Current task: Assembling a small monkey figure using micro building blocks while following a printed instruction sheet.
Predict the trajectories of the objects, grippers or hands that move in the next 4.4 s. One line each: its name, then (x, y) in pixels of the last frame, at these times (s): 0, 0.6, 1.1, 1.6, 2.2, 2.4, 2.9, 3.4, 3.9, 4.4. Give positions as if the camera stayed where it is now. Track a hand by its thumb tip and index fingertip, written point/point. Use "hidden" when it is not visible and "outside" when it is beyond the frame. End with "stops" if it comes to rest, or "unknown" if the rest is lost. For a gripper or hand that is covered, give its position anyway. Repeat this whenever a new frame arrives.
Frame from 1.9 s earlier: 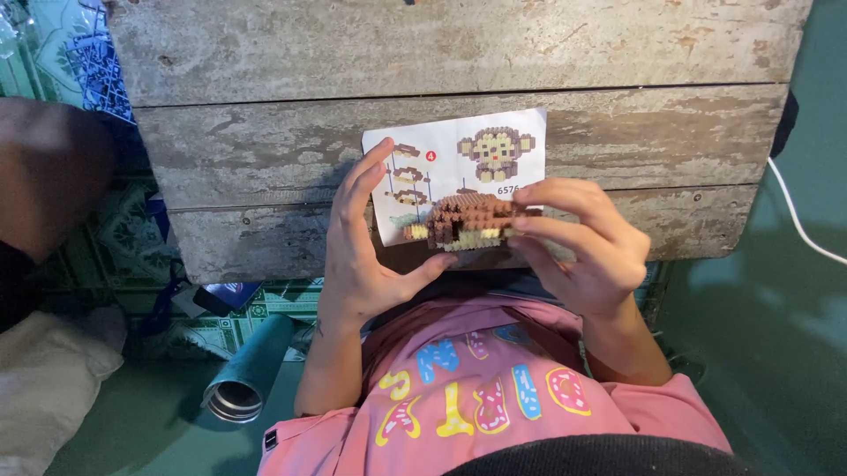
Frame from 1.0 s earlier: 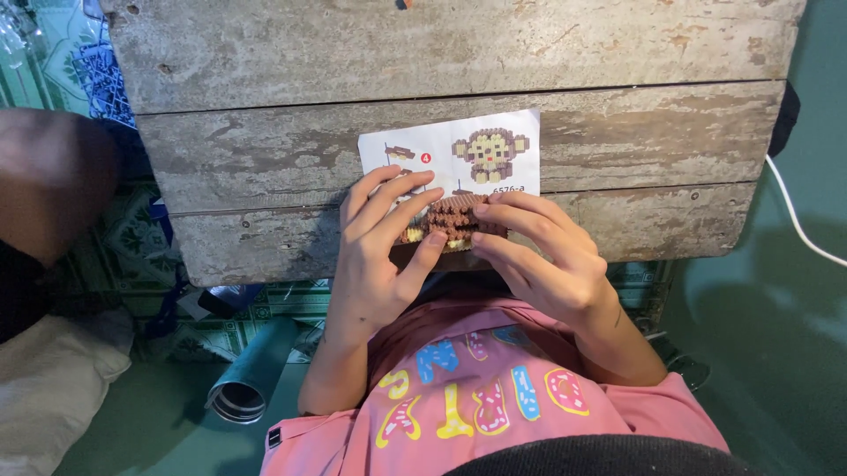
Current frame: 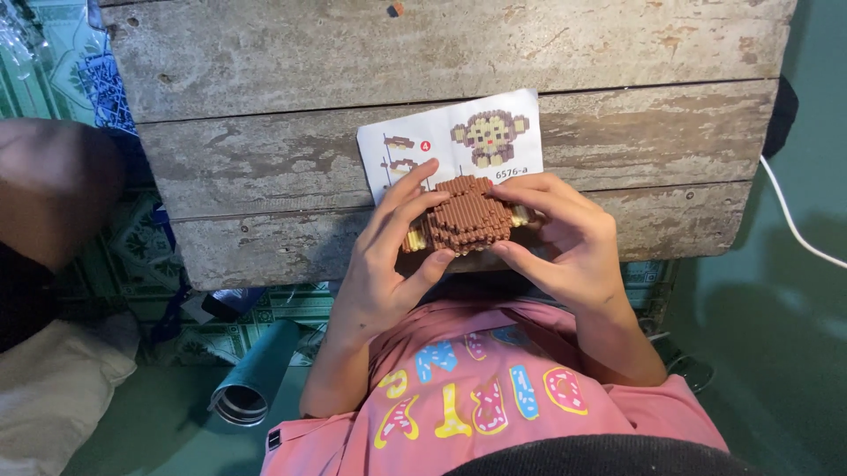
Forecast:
brown and yellow block monkey figure: (466, 217) (460, 214) (456, 213) (456, 216) (452, 219) (450, 221) (396, 182) (342, 144) (351, 163) (321, 157)
printed instruction sheet: (453, 165) (457, 159) (457, 162) (457, 162) (457, 162) (457, 162) (413, 128) (422, 140) (435, 175) (423, 169)
left hand: (447, 250)/(446, 198) (457, 251)/(445, 198) (465, 256)/(438, 205) (469, 266)/(435, 205) (458, 248)/(436, 188) (450, 247)/(431, 190) (409, 216)/(372, 157) (354, 171)/(302, 126) (352, 193)/(319, 136) (323, 196)/(284, 143)
right hand: (493, 241)/(495, 191) (479, 239)/(488, 196) (471, 245)/(485, 201) (475, 248)/(492, 200) (450, 263)/(480, 199) (446, 272)/(482, 195) (493, 192)/(491, 156) (492, 203)/(483, 183) (479, 203)/(482, 191) (462, 189)/(446, 169)

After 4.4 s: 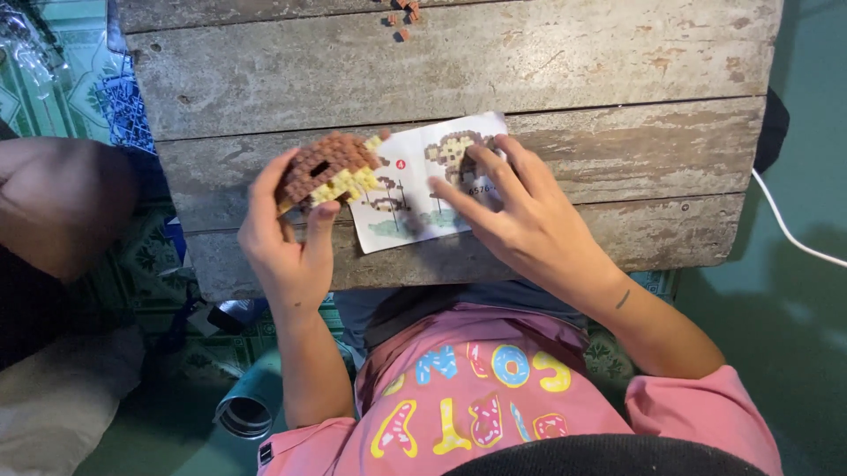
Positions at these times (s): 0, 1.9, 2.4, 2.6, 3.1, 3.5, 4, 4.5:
brown and yellow block monkey figure: (331, 172) (358, 163) stops
brown micro block strip: hidden hidden hidden hidden (368, 33) (381, 45) (397, 58) (403, 62)
small brown micro block: hidden hidden hidden hidden hidden (420, 10) (421, 45) (432, 47)
left hand: (333, 208)/(296, 158) outside outside/(326, 1) (351, 2)/outside (364, 35)/(356, 25) (376, 48)/(372, 35) (396, 61)/(391, 51) (401, 61)/(397, 53)
right hand: (464, 202)/(449, 182) (503, 30)/(516, 32) unknown

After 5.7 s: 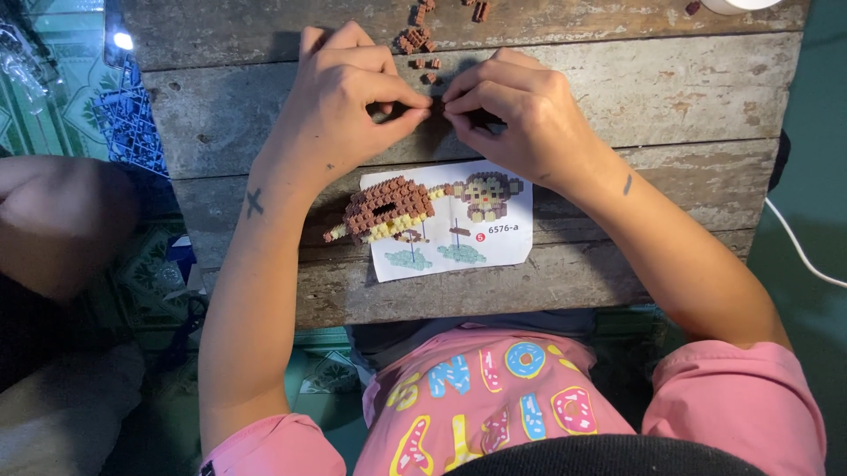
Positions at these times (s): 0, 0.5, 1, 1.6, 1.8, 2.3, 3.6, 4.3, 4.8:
small brown micro block: (480, 12) (480, 12) (475, 5) (448, 91) (445, 93) hidden (445, 103) (450, 102) (453, 102)
small brown micro block: (468, 1) (468, 1) (468, 1) (468, 1) (468, 1) (468, 1) outside (486, 94) (465, 106)
right hand: (447, 108)/(455, 114) (450, 108)/(455, 110) (488, 28)/(487, 16) (478, 90)/(459, 89) (468, 105)/(458, 91) (471, 104)/(463, 98) (486, 9)/outside (497, 96)/(497, 101) (471, 112)/(477, 117)

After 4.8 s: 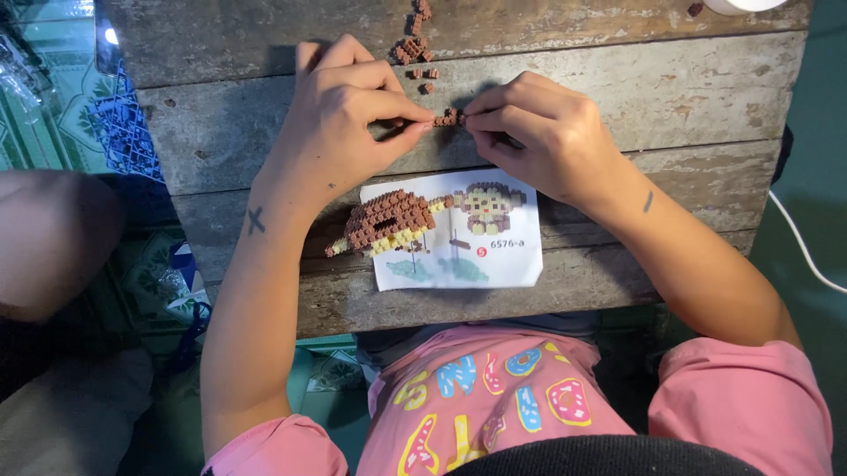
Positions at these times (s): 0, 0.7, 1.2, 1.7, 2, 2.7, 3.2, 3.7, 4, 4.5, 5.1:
brown micro block strip: (443, 120) (442, 121) (439, 119) (440, 117) (442, 119) (441, 121) (426, 107) (373, 72) (299, 196) (415, 323) (486, 292)
small brown micro block: (463, 119) (459, 120) (453, 119) (454, 116) (455, 118) (454, 118) (441, 108) hidden hidden hidden hidden
small brown micro block cluster: (423, 9) (423, 9) (423, 9) (423, 9) (423, 9) (423, 9) (413, 23) (528, 105) (538, 94) stops
left hand: (432, 127)/(429, 111) (432, 127)/(427, 112) (431, 125)/(425, 113) (434, 127)/(427, 113) (431, 127)/(424, 114) (430, 128)/(424, 111) (398, 106)/(402, 104) (340, 65)/(356, 64) (244, 219)/(269, 220) (399, 314)/(416, 320) (482, 293)/(472, 271)
right hand: (470, 124)/(476, 129) (468, 124)/(471, 123) (478, 120)/(485, 133) (470, 122)/(476, 127) (472, 119)/(471, 125) (489, 125)/(485, 138) (438, 41)/(417, 18) (546, 104)/(532, 101) (560, 176)/(564, 181) (481, 344)/(473, 336) (499, 290)/(505, 285)

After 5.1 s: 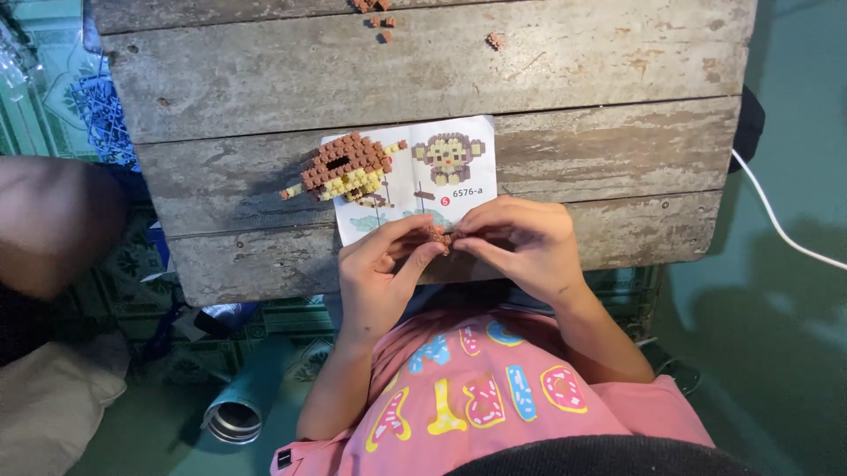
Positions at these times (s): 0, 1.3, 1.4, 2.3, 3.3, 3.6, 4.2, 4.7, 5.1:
brown micro block strip: (445, 241) (452, 233) (451, 232) (450, 233) (441, 226) stops
small brown micro block cluster: (494, 41) (494, 41) (494, 41) (494, 41) (498, 45) (497, 51) (528, 142) (520, 147) (453, 224)
left hand: (441, 243)/(430, 218) (451, 238)/(445, 220) (451, 239)/(446, 221) (451, 240)/(445, 225) (444, 228)/(435, 220) (441, 223)/(432, 220) stops
right hand: (458, 240)/(463, 233) (469, 234)/(463, 222) (466, 236)/(462, 224) (464, 236)/(460, 225) (493, 76)/(496, 52) (510, 50)/(501, 54) (542, 147)/(533, 146) (537, 151)/(524, 152) (469, 218)/(462, 224)

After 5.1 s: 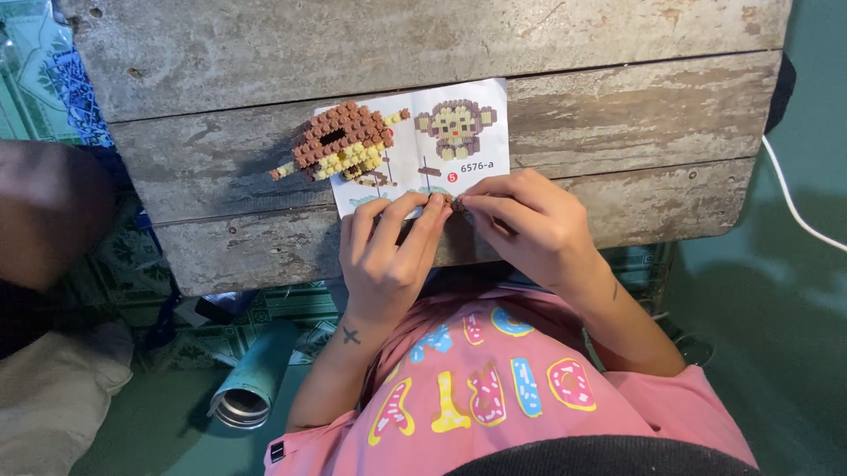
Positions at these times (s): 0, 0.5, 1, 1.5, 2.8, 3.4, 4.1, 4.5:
right hand: (477, 197)/(469, 204) (474, 197)/(464, 206) (476, 207)/(470, 215) (484, 206)/(479, 191) (476, 189)/(460, 186) (475, 195)/(464, 202) (475, 193)/(464, 198) (468, 199)/(459, 197)

